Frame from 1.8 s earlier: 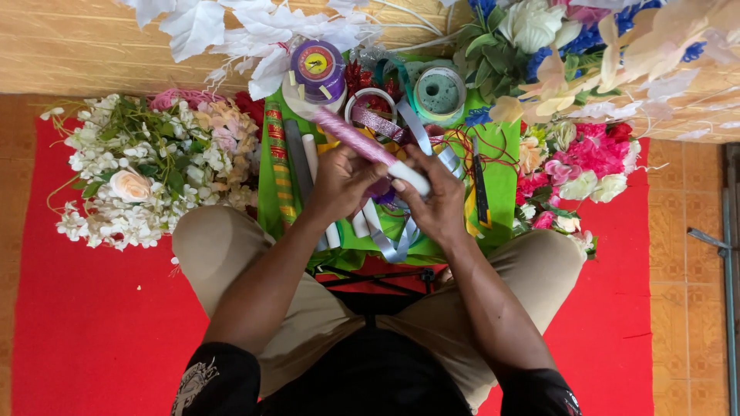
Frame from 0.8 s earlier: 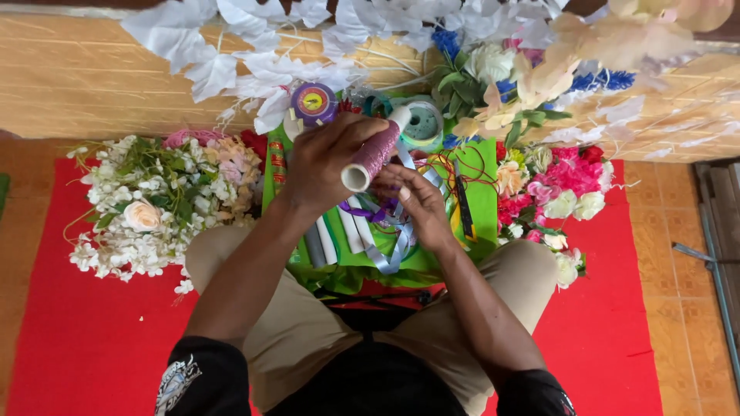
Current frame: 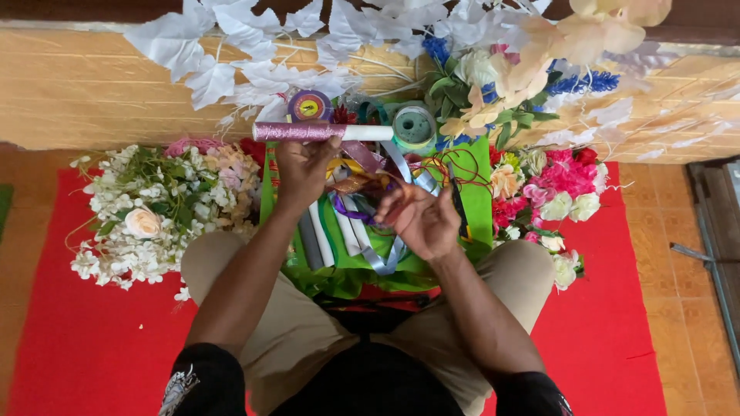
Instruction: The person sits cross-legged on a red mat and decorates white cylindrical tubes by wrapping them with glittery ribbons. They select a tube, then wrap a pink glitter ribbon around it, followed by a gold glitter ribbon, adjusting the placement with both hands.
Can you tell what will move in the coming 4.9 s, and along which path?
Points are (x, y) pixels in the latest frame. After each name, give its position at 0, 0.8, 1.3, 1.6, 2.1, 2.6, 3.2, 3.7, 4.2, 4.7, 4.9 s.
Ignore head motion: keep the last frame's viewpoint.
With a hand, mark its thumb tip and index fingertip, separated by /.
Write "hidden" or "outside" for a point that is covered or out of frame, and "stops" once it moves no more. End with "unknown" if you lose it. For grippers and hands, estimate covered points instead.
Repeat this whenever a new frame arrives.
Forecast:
white tube wrapped in pink glitter ribbon: (323, 132) (346, 176) (345, 176) (345, 177) (347, 174) (352, 172) (351, 177) (346, 173) stops
pink-gold glitter ribbon strip: (364, 181) (357, 155) (362, 159) (362, 160) (365, 170) stops
left hand: (337, 147)/(331, 136) (360, 186)/(354, 168) (364, 193)/(366, 177) (363, 189)/(367, 175) (357, 183)/(357, 168) (367, 192)/(364, 166) (365, 196)/(365, 181) (365, 196)/(364, 181) stops
right hand: (448, 192)/(396, 194) (385, 198)/(388, 183) (376, 202)/(366, 189) (381, 199)/(377, 183) (387, 198)/(388, 177) (391, 194)/(393, 177) (380, 209)/(382, 184) (379, 211)/(365, 185) (383, 213)/(364, 188) (382, 206)/(375, 180) (380, 205)/(373, 182)

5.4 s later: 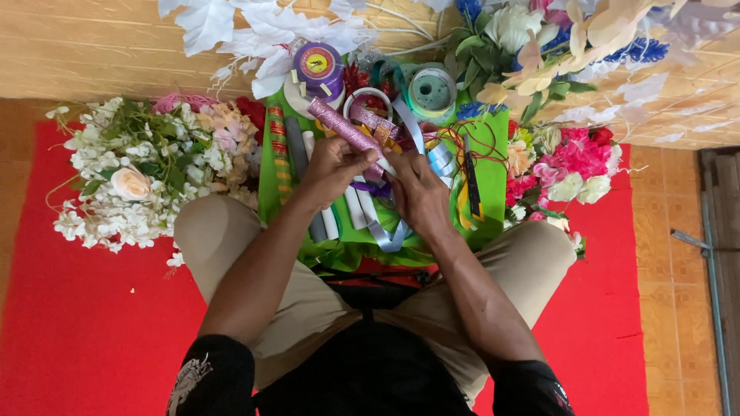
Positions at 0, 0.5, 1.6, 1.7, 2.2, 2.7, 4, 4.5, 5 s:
pink-gold glitter ribbon strip: (380, 135) (382, 137) (376, 168) (375, 170) (385, 175) (422, 168) (407, 149) (399, 148) (401, 147)
left hand: (378, 151)/(376, 147) (378, 150)/(376, 147) (364, 143)/(365, 129) (362, 141)/(360, 125) (368, 137)/(363, 123) (370, 144)/(366, 136) (366, 144)/(363, 146) (367, 143)/(366, 142) (370, 142)/(374, 129)
right hand: (392, 173)/(385, 155) (393, 176)/(392, 156) (377, 193)/(374, 184) (386, 190)/(383, 188) (410, 174)/(401, 154) (444, 163)/(433, 132) (378, 183)/(380, 160) (384, 181)/(381, 158) (382, 182)/(386, 157)

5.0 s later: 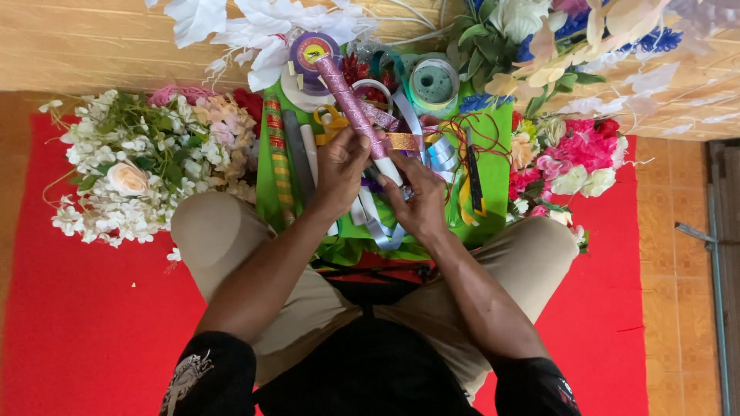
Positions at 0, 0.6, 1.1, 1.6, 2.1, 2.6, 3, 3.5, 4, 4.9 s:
pink-gold glitter ribbon strip: (401, 141) (403, 143) (407, 143) (405, 144) (402, 141) (399, 142) (395, 141) (398, 142) (397, 140) (377, 158)
left hand: (370, 136)/(374, 121) (369, 138)/(375, 123) (372, 141)/(379, 119) (377, 146)/(376, 122) (382, 146)/(374, 124) (366, 136)/(364, 128) (366, 135)/(359, 119) (378, 146)/(364, 114) (380, 147)/(364, 111) (365, 136)/(345, 114)
right hand: (382, 177)/(385, 151) (378, 182)/(391, 150) (376, 181)/(384, 153) (375, 180)/(383, 151) (379, 179)/(385, 149) (380, 179)/(383, 151) (381, 180)/(382, 153) (386, 176)/(386, 153) (389, 174)/(387, 152) (393, 171)/(411, 142)

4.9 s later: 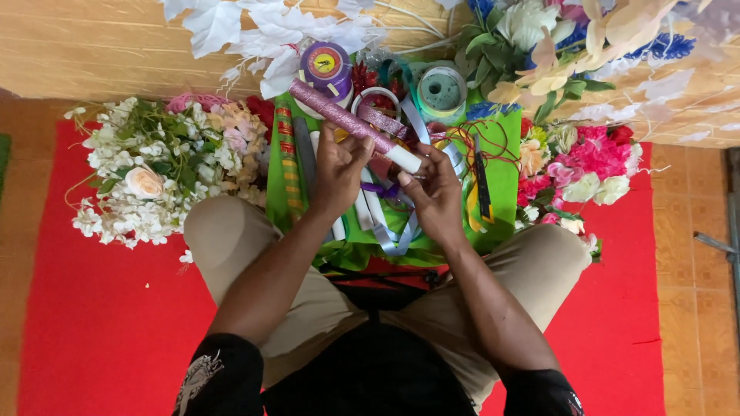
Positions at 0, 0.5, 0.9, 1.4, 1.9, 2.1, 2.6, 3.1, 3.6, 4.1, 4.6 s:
white tube wrapped in pink glitter ribbon: (355, 126) (347, 128) (348, 129) (347, 130) (352, 132) (348, 130) (342, 129) (350, 132) (354, 136) (366, 139) (372, 146)
pink-gold glitter ribbon strip: (384, 165) (380, 171) (385, 176) (411, 173) (381, 177) (383, 168) (383, 174) (408, 172) (410, 162) (420, 163) (432, 155)
left hand: (372, 144)/(353, 122) (364, 138)/(345, 122) (362, 136)/(342, 120) (369, 140)/(344, 124) (376, 144)/(350, 125) (370, 141)/(345, 126) (361, 137)/(339, 123) (371, 143)/(347, 127) (379, 148)/(352, 127) (392, 157)/(369, 131) (396, 169)/(378, 134)
right hand: (400, 178)/(418, 149) (379, 192)/(378, 179) (391, 188)/(387, 178) (424, 173)/(423, 156) (421, 175)/(425, 151) (418, 174)/(418, 162) (400, 189)/(393, 172) (412, 179)/(411, 160) (425, 162)/(421, 160) (433, 157)/(427, 166) (434, 156)/(430, 167)

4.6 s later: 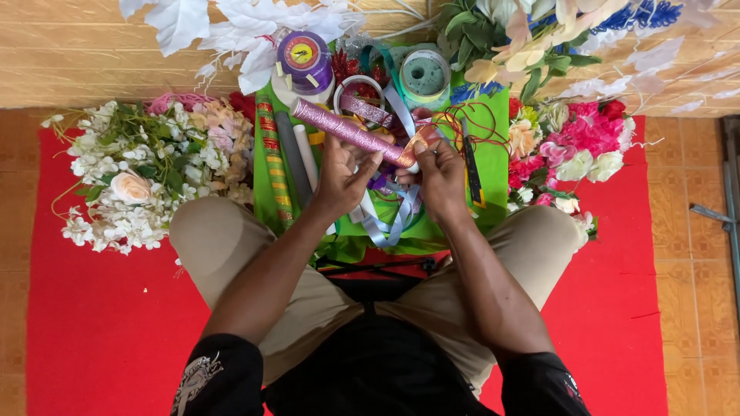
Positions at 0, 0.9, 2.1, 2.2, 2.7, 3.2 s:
left hand: (381, 158)/(360, 123) (376, 145)/(364, 134) (385, 158)/(372, 142) (385, 157)/(371, 141) (384, 158)/(371, 143) (388, 162)/(369, 136)
right hand: (419, 143)/(416, 154) (411, 150)/(412, 151) (422, 140)/(425, 146) stops

